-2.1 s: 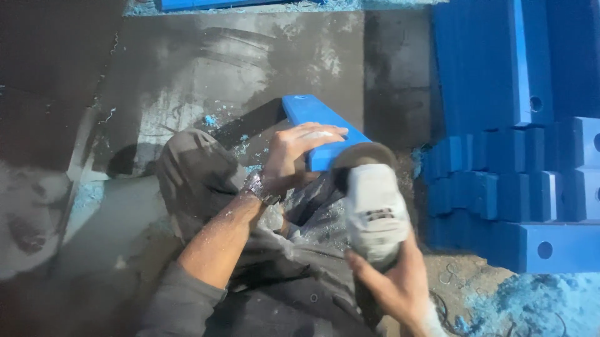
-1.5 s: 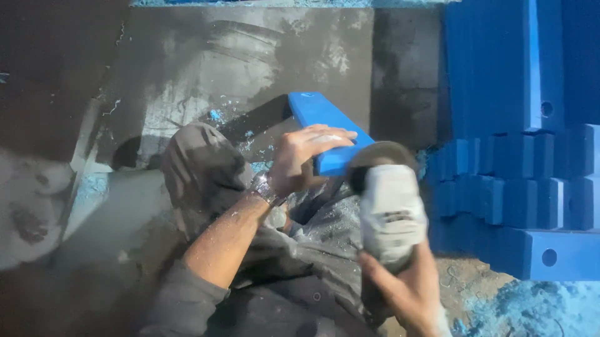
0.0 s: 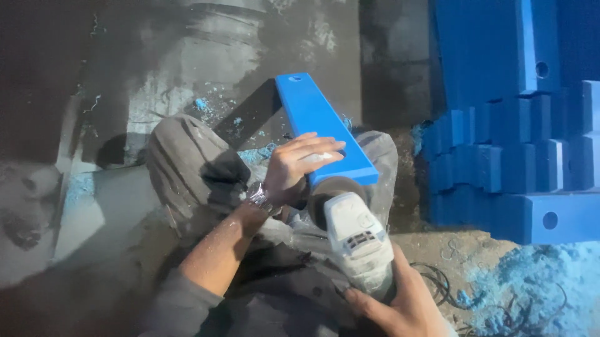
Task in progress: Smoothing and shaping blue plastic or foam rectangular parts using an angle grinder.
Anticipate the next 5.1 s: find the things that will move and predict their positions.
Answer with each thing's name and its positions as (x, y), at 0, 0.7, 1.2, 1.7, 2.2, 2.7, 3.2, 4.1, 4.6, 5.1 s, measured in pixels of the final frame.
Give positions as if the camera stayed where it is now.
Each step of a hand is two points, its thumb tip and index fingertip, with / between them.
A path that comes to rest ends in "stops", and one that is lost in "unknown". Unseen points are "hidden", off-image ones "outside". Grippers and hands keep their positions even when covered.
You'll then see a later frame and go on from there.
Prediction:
angle grinder: (360, 245) (471, 251) (415, 252) (425, 273) (427, 258) (423, 260) (424, 272) (411, 266) stops
blue plastic bar with two holes: (319, 124) (326, 129) (336, 128) (338, 130) (336, 129) (344, 132) (344, 128) (350, 131) (361, 147) (341, 157)
left hand: (329, 170)/(338, 158) (323, 185)/(335, 153) (321, 157)/(321, 138) (327, 171)/(307, 126) (323, 164)/(306, 132) (330, 168)/(319, 137) (329, 164)/(320, 134) (383, 176)/(403, 166) (315, 138)/(320, 106) (291, 127)/(284, 124)
right hand: (349, 297)/(365, 239) (479, 290)/(451, 247) (394, 282)/(422, 261) (395, 277)/(435, 281) (390, 263)/(429, 264) (388, 267)/(423, 272) (391, 276)/(427, 289) (395, 192)/(432, 180) (420, 209)/(427, 203) (397, 220)/(427, 167)

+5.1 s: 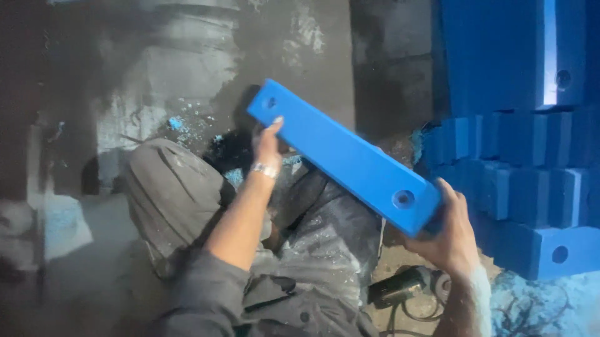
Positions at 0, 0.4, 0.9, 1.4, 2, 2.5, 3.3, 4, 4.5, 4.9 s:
blue plastic bar with two holes: (342, 157) (287, 110) (278, 111) (282, 121) (283, 119) (282, 119) (284, 120) (346, 124) (349, 115) (346, 116)
small deburring knife: (313, 137) (313, 137) (328, 129) (344, 121) (356, 97) (361, 112) (366, 111) (368, 123) (308, 124) (283, 118)
left hand: (283, 118)/(275, 112) (240, 117)/(248, 122) (296, 118)/(290, 116) (292, 145)/(287, 101) (300, 138)/(294, 95) (295, 138)/(293, 95) (301, 139)/(293, 95) (319, 127)/(322, 102) (276, 139)/(274, 102) (282, 144)/(272, 104)
right hand: (406, 235)/(445, 178) (377, 140)/(376, 83) (312, 156)/(308, 141) (350, 139)/(353, 122) (365, 104)/(362, 97) (362, 121)/(371, 118) (364, 111)/(379, 112) (366, 129)/(370, 117) (312, 132)/(311, 121) (295, 120)/(294, 117)

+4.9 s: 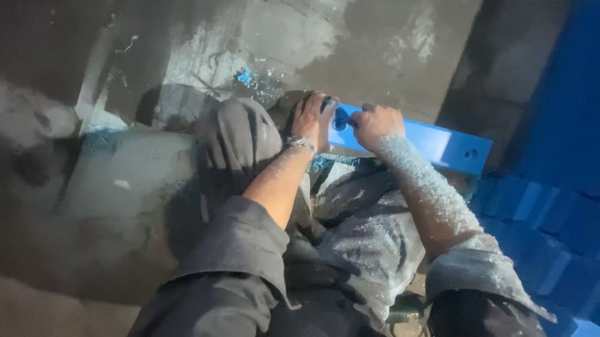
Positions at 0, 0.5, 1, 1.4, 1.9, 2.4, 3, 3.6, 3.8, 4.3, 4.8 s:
blue plastic bar with two holes: (407, 140) (411, 136) (415, 132) (416, 128) (405, 131) (407, 133) (400, 127) (376, 121) (364, 109) outside outside
small deburring knife: (351, 122) (351, 131) (356, 123) (359, 116) (383, 147) (378, 163) (398, 162) (381, 165) (384, 155) outside (372, 143)
left hand: (329, 143)/(335, 99) (330, 136)/(336, 94) (332, 133)/(340, 90) (333, 136)/(340, 90) (331, 139)/(340, 93) (345, 157)/(347, 112) (320, 112)/(313, 113) (329, 141)/(321, 128) (289, 113)/(301, 110) (306, 110)/(327, 120) (333, 138)/(327, 139)
right hand: (356, 126)/(353, 122) (350, 135)/(358, 135) (347, 110)/(357, 103) (360, 117)/(372, 115) (389, 146)/(381, 144) (400, 147)/(382, 157) (393, 146)/(395, 144) (398, 147)/(390, 147) (392, 136)/(383, 142) outside (368, 135)/(364, 137)

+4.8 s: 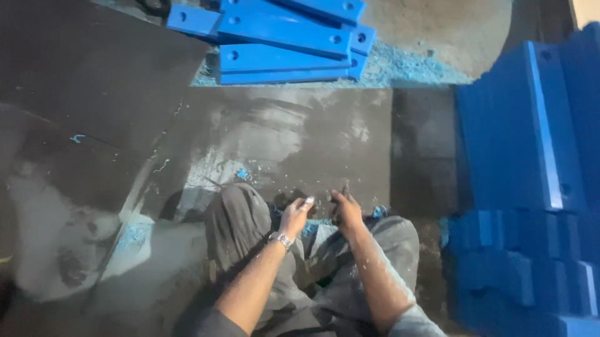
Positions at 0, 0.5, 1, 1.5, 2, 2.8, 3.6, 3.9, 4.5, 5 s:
angle grinder: outside outside outside outside outside outside outside outside outside (443, 300)
blue plastic bar with two holes: outside outside outside outside (468, 320) (344, 198) (330, 183) (323, 176) (325, 174) (328, 180)
small deburring knife: (341, 198) (333, 228) (306, 237) (291, 234) stops
left hand: (311, 200)/(309, 204) (317, 234)/(324, 221) (299, 243)/(296, 227) (425, 319)/(425, 305) (403, 289)/(398, 279) (275, 183)/(267, 173) (272, 167)/(257, 167) (271, 174)/(252, 159) (284, 184)/(272, 164) (313, 200)/(311, 189)
right hand: (335, 192)/(334, 195) (337, 227)/(341, 219) outside outside outside (388, 201)/(384, 203) (379, 321)/(388, 316) outside outside (407, 330)/(423, 322)

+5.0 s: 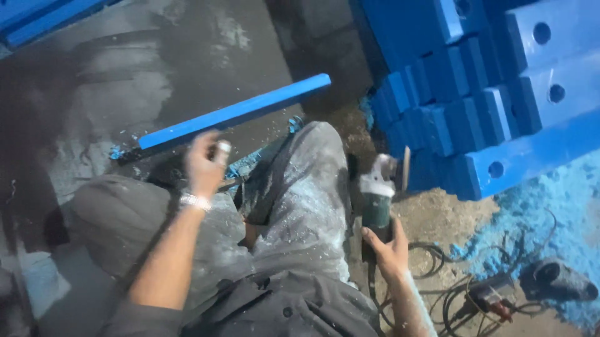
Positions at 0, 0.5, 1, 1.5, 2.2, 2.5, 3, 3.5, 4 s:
angle grinder: (379, 198) (262, 125) (311, 106) (337, 113) (263, 117) (313, 111) (249, 130) (276, 128) (266, 129)
blue plastic bar with two holes: (236, 111) (236, 111) (236, 111) (248, 124) (246, 126) (244, 126) (251, 126) (251, 124) (262, 119)
left hand: (226, 146)/(219, 134) (309, 205)/(314, 190) (303, 188)/(289, 163) (227, 143)/(216, 130) (226, 142)/(215, 131) (226, 143)/(215, 131) (222, 142)/(217, 131) (210, 150)/(196, 137) (207, 150)/(193, 141)
right hand: (365, 229)/(380, 213) (324, 170)/(306, 155) (329, 135)/(348, 117) (352, 133)/(366, 122) (297, 154)/(317, 131) (335, 143)/(349, 125) (281, 163)/(301, 134) (305, 149)/(321, 128) (293, 151)/(311, 130)

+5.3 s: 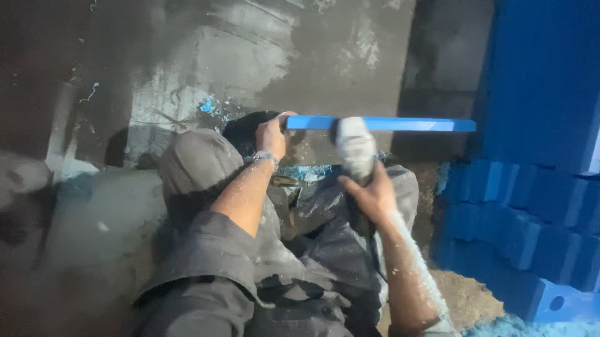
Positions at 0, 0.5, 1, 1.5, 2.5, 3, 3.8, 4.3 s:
angle grinder: (356, 157) (360, 157) (352, 156) (462, 165) (353, 162) (452, 163) (506, 257) (519, 298)
blue plastic bar with two holes: (380, 124) (382, 126) (381, 126) (370, 124) (363, 115) (360, 116) (491, 169) (459, 201)
left hand: (290, 130)/(293, 114) (285, 133)/(293, 116) (289, 131)/(292, 116) (299, 132)/(292, 115) (275, 116)/(284, 100) (274, 117)/(285, 99) (447, 175)/(514, 153) (440, 226)/(467, 201)
right hand: (344, 179)/(367, 160) (343, 180)/(366, 161) (335, 181)/(356, 159) (449, 170)/(458, 164) (341, 187)/(351, 166) (446, 164)/(443, 162) (492, 286)/(489, 243) (469, 330)/(505, 293)

